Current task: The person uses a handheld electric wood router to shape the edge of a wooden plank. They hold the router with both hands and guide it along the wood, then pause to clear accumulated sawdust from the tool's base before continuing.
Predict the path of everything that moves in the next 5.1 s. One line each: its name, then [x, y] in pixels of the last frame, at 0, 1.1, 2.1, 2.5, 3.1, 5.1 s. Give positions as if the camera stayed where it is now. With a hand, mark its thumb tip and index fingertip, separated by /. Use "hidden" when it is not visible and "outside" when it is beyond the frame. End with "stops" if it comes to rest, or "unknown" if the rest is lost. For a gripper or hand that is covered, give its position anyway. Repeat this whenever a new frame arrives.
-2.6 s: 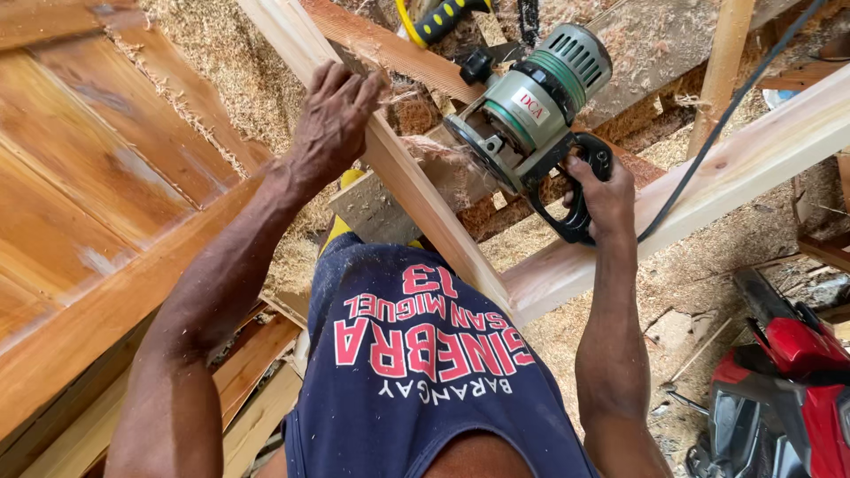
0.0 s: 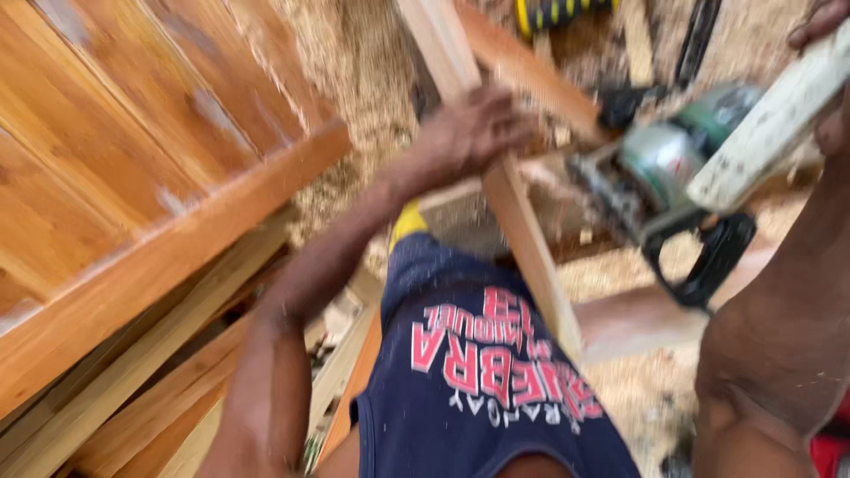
chisel with white handle: [777, 117] [415, 224] [389, 193] [432, 231] [470, 197] outside
left hand: [510, 132]/[534, 119] [514, 113]/[515, 108] [497, 106]/[495, 110] [507, 96]/[507, 100] [408, 22]/outside unknown
right hand: [788, 97]/[790, 31] [454, 176]/[429, 181] [443, 158]/[416, 161] [497, 199]/[472, 200] [478, 183]/[492, 151] outside

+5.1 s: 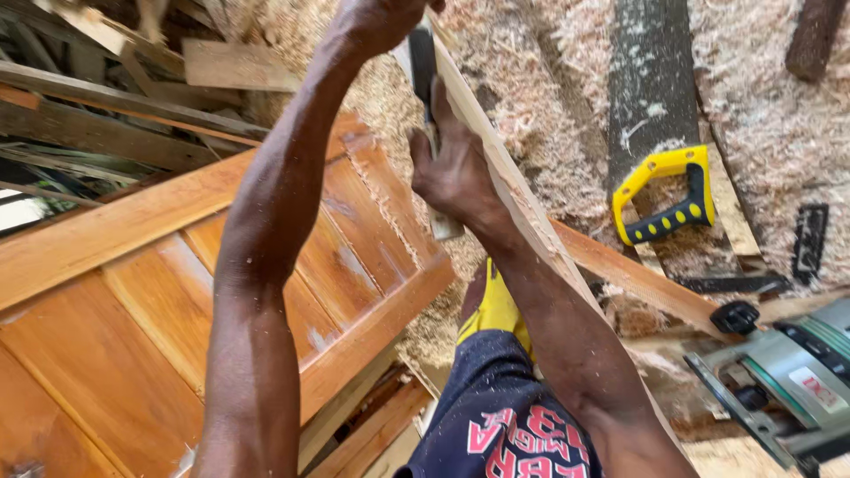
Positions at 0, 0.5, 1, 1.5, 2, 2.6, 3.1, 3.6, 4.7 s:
green and silver electric wood router: [794, 385] [794, 385] [794, 385] [794, 385] [794, 385] [794, 385] [794, 385] [776, 411] outside
chisel with white handle: [433, 133] [490, 153] hidden hidden hidden hidden hidden hidden outside
right hand: [407, 124]/[444, 68] [591, 166]/[619, 146] [790, 351]/[769, 330] [716, 383]/[713, 382] [699, 389]/[692, 387] [719, 398]/[714, 391] [691, 384]/[685, 379] [739, 419]/[725, 416] [790, 442]/[786, 440]

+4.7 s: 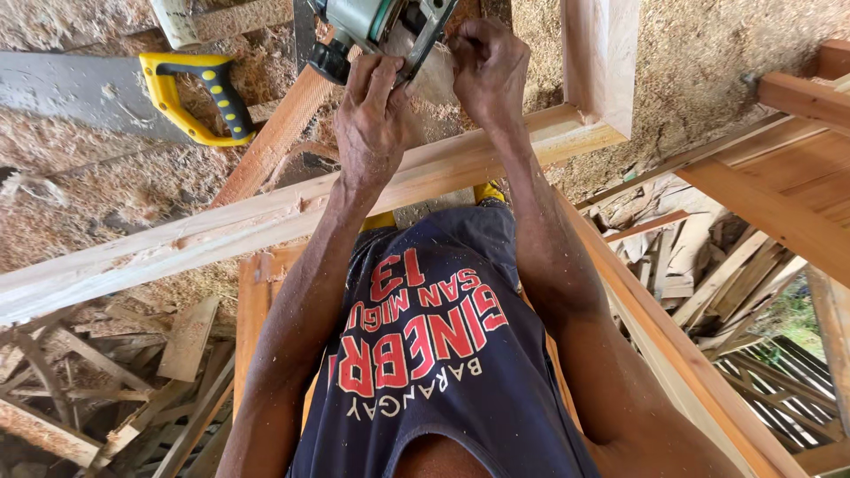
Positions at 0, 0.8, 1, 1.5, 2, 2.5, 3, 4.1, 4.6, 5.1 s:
green and silver electric wood router: [375, 24] outside outside outside outside outside outside outside outside outside
left hand: [400, 86]/[397, 63] [411, 75]/[399, 51] [407, 76]/[399, 49] [410, 70]/[397, 44] [409, 71]/[396, 50] [410, 73]/[399, 51] [416, 64]/[407, 35] [400, 75]/[392, 37] [402, 36]/[382, 3] outside
right hand: [468, 40]/[460, 49] [475, 38]/[459, 47] [474, 34]/[465, 48] [462, 43]/[460, 54] [484, 18]/[470, 27] [467, 24]/[458, 32] [446, 35]/[452, 22] [455, 34]/[446, 45] [453, 27]/[445, 50] outside

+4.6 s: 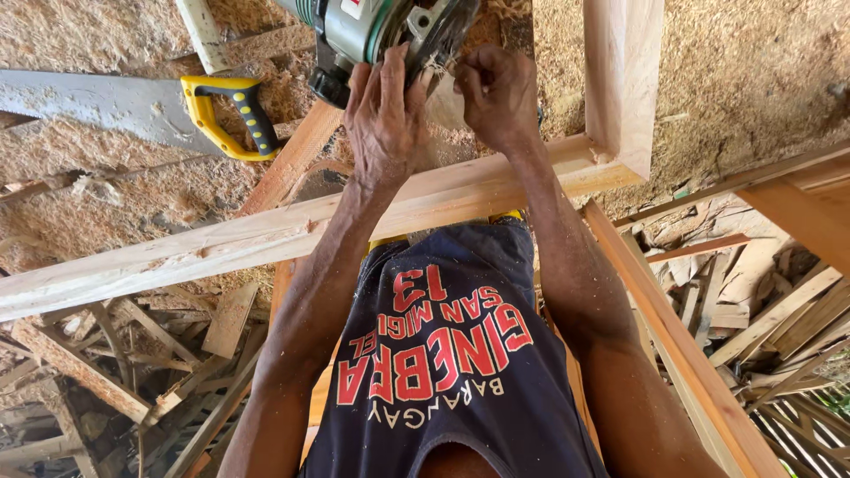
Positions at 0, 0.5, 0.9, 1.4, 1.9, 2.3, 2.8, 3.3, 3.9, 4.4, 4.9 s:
green and silver electric wood router: [369, 29] outside outside [248, 1] [216, 11] [217, 12] [212, 14] [211, 18] [203, 24] [225, 18] [227, 17]
left hand: [415, 69]/[396, 38] outside outside outside outside outside outside outside outside outside outside
right hand: [470, 55]/[461, 78] outside outside outside outside outside outside outside outside outside outside

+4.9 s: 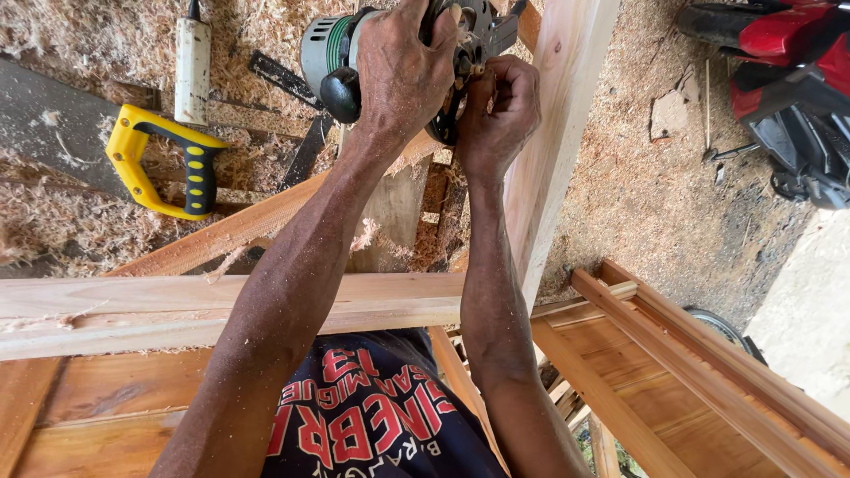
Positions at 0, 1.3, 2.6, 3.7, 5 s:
green and silver electric wood router: [379, 64] [379, 63] [376, 61] [362, 52] [384, 70]
right hand: [491, 74]/[486, 74] [487, 77]/[486, 77] [489, 72]/[488, 81] [465, 72]/[471, 64] [476, 83]/[477, 83]

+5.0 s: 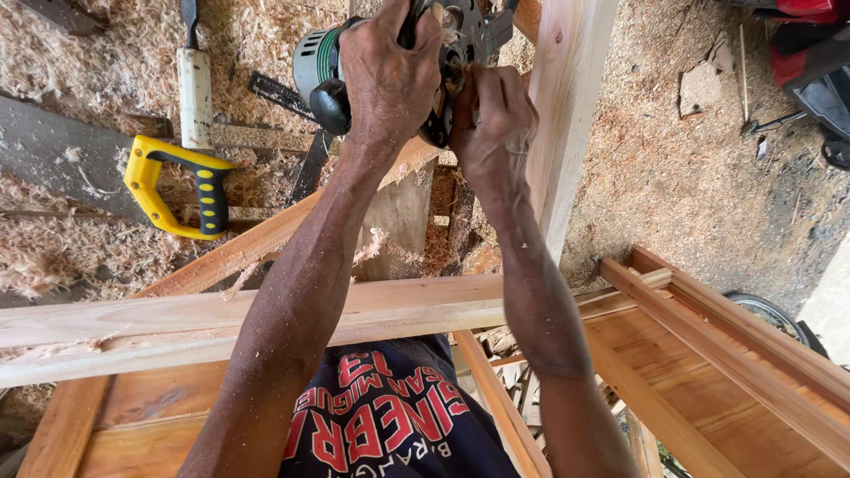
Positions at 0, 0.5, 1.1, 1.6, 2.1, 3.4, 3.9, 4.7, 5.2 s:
green and silver electric wood router: [372, 72] [368, 66] [381, 68] [346, 80] [328, 119] [519, 26] [337, 42] [376, 58] outside
left hand: [430, 7]/[426, 9] [431, 6]/[426, 11] [439, 27]/[432, 37] [420, 73]/[411, 52] [398, 175]/[398, 156] [609, 58]/[602, 34] [351, 93]/[348, 73] [418, 66]/[403, 16] outside
right hand: [469, 74]/[470, 74] [480, 64]/[480, 75] [487, 81]/[483, 71] [425, 100]/[443, 95] [405, 174]/[410, 165] [438, 107]/[448, 114] [364, 84]/[376, 108] [458, 65]/[445, 73] outside

